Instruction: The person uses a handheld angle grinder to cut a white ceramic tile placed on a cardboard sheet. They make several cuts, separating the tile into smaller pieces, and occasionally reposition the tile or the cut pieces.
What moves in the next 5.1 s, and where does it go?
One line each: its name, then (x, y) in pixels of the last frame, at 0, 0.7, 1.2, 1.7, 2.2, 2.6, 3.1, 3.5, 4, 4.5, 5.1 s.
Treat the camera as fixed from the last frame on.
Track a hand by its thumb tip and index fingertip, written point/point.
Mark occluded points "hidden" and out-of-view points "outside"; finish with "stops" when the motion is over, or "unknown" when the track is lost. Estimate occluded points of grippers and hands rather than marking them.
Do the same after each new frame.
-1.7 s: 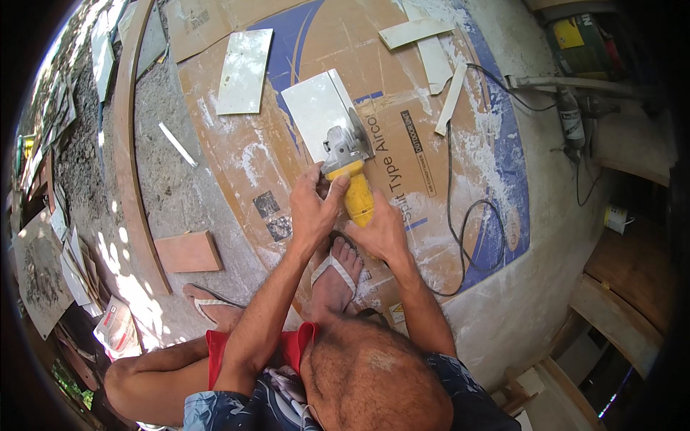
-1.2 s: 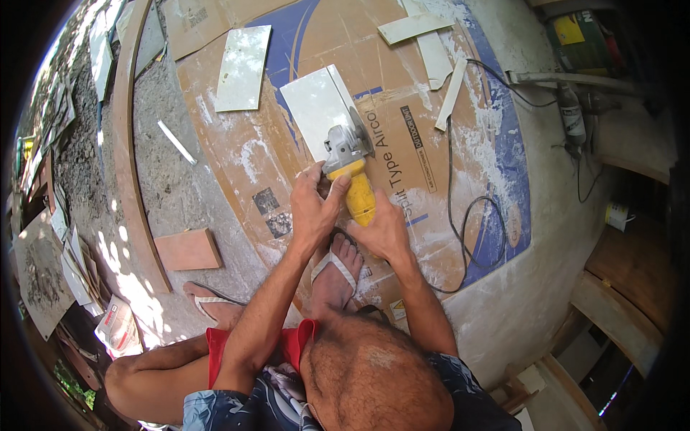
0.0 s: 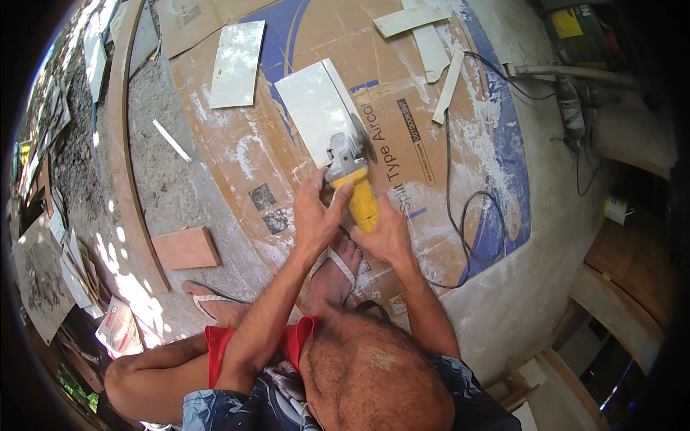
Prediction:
yellow angle grinder: (354, 179) (421, 215) (433, 233) (436, 237) (436, 233) (466, 222) (449, 180) (403, 145) (432, 107) (435, 114) (433, 121)
white rectangular tile: (237, 64) (237, 64) (237, 64) (237, 64) (237, 64) (237, 64) (237, 64) (237, 64) (243, 55) (223, 121) (227, 136)
short wide white tile offcut: (411, 20) (411, 20) (418, 17) (404, 21) outside stops
jagged white tile offcut: (431, 51) (431, 51) (431, 51) (383, 61) outside stops
long white tile strip: (448, 86) (448, 86) (448, 86) (448, 86) (448, 86) (446, 23) outside stops
thin tile sliver with brown back: hidden (354, 130) outside (391, 5) (451, 1) stops
left hand: (349, 185)/(328, 168) (346, 118)/(356, 104) (429, 35)/(384, 2) (399, 40)/outside (460, 40)/outside (442, 50)/(434, 30) (459, 201)/(435, 172) (400, 185)/(385, 177) (274, 70)/(230, 54) (218, 126)/(231, 103) (193, 133)/(242, 107)
right hand: (355, 228)/(371, 201) (391, 254)/(415, 240) (398, 271)/(420, 263) (398, 273)/(419, 264) (398, 266)/(420, 255) (427, 249)/(450, 245) (420, 205)/(440, 203) (389, 180)/(417, 170) (411, 139)/(447, 132) (412, 162)/(454, 146) (320, 149)/(351, 110)

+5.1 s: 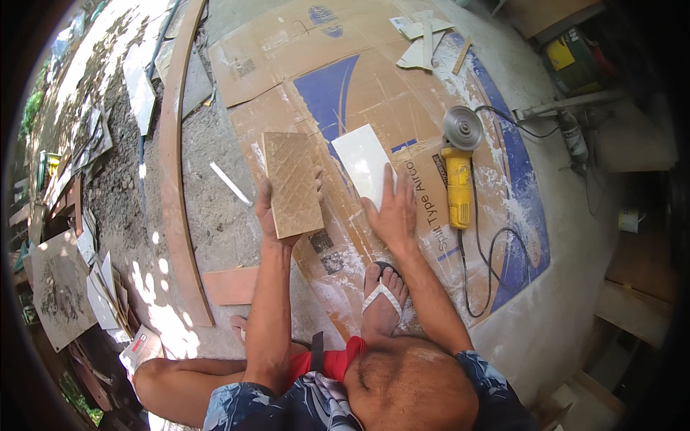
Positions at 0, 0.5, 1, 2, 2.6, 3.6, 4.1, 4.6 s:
white rectangular tile: (364, 164) (405, 196) (306, 174) (330, 181) (348, 184) (412, 169) (189, 208) (195, 322)
white rectangular tile: (292, 184) (268, 187) (254, 188) (338, 221) (353, 181) (381, 170) (187, 229) (190, 331)
left hand: (260, 180)/(299, 160) (240, 184)/(273, 165) (222, 189)/(261, 163) (347, 190)/(304, 178) (359, 195)/(329, 166) (394, 183)/(392, 175) (185, 215)/(169, 224) (194, 332)/(195, 335)
right hand: (366, 199)/(392, 165) (381, 223)/(416, 199) (305, 208)/(324, 165) (342, 212)/(349, 195) (360, 233)/(374, 202) (433, 203)/(425, 198) (257, 222)/(243, 197) (276, 183)/(264, 166)

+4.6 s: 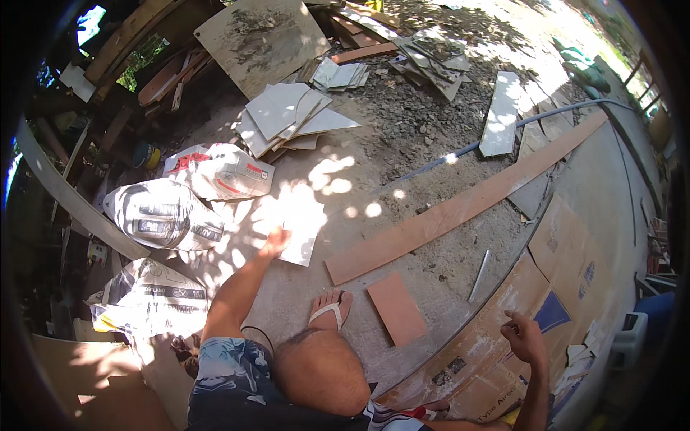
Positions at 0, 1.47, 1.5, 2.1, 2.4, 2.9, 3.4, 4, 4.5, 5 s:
yellow angle grinder: (511, 418) (511, 418) (511, 418) (517, 410) (511, 409) (512, 413) (512, 417) (502, 391) (495, 370) (521, 359)
large irregular white tile: hidden (279, 94) (286, 95) (521, 329) (505, 351) (490, 361) (509, 363) (522, 377) stops
left hand: (293, 238)/(287, 237) (284, 165)/(278, 159) (284, 164)/(278, 157) (510, 290)/(511, 285) (510, 316)/(508, 309) (496, 332)/(480, 329) (491, 368)/(480, 361) (499, 378)/(500, 384) (493, 357)/(492, 366) (529, 344)/(523, 348)
right hand: (504, 330)/(508, 312) (508, 264)/(510, 261) (525, 290)/(529, 286) (493, 413)/(508, 425) (487, 411)/(500, 424) (490, 414)/(499, 426) (496, 418)/(500, 425) (471, 405)/(488, 397) (467, 386)/(485, 373) (494, 376)/(507, 375)

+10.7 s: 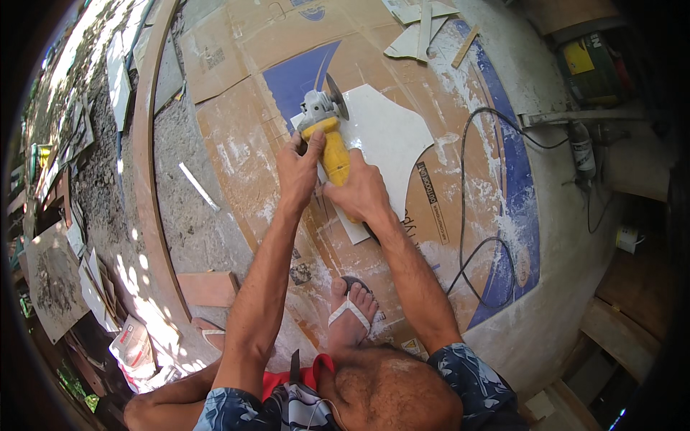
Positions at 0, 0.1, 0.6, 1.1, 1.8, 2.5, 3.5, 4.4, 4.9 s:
yellow angle grinder: (328, 136) (329, 136) (331, 141) (333, 145) (334, 151) (338, 157) (343, 166) (349, 178) (351, 182)
left hand: (320, 131)/(321, 131) (321, 133)/(322, 133) (323, 137)/(323, 137) (327, 143)/(327, 142) (329, 148)/(329, 146) (333, 156)/(332, 152) (338, 166)/(336, 163) (342, 177)/(340, 179) (345, 182)/(342, 185)
right hand: (329, 186)/(351, 166) (330, 187)/(351, 167) (331, 193)/(354, 172) (336, 198)/(357, 177) (339, 202)/(358, 181) (342, 209)/(362, 188) (346, 217)/(366, 196) (353, 229)/(372, 205) (355, 233)/(373, 210)

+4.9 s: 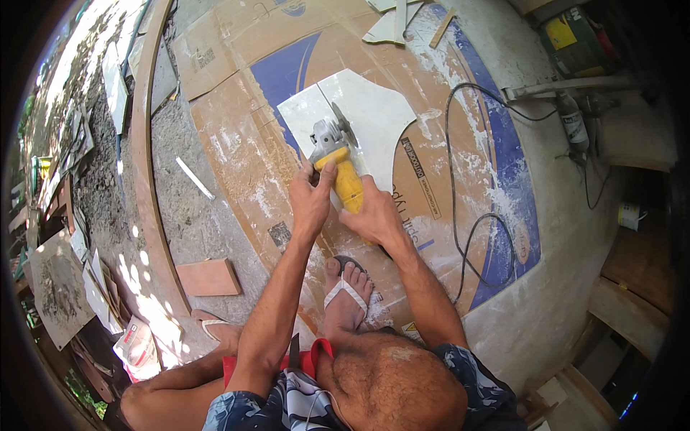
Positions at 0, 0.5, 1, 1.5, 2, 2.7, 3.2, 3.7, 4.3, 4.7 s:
yellow angle grinder: (339, 163) (343, 170) (346, 176) (350, 183) (353, 191) (365, 210) (443, 228) (445, 231) (441, 198) (336, 152)
large irregular white tile: (362, 134) (362, 134) (362, 134) (362, 134) (362, 134) (362, 134) (352, 140) (353, 152) (308, 119) (308, 119)
left hand: (332, 162)/(330, 167) (335, 168)/(334, 175) (338, 175)/(335, 179) (342, 185)/(339, 184) (345, 192)/(343, 191) (355, 212)/(349, 207) (290, 165)/(324, 93) (370, 236)/(388, 171) (366, 148)/(344, 90) (321, 158)/(307, 140)
right hand: (345, 212)/(363, 189) (348, 219)/(367, 196) (351, 224)/(370, 201) (355, 230)/(374, 208) (359, 238)/(376, 213) (371, 257)/(387, 231) (419, 267)/(441, 252) (420, 268)/(443, 253) (414, 240)/(436, 220) (336, 200)/(356, 177)

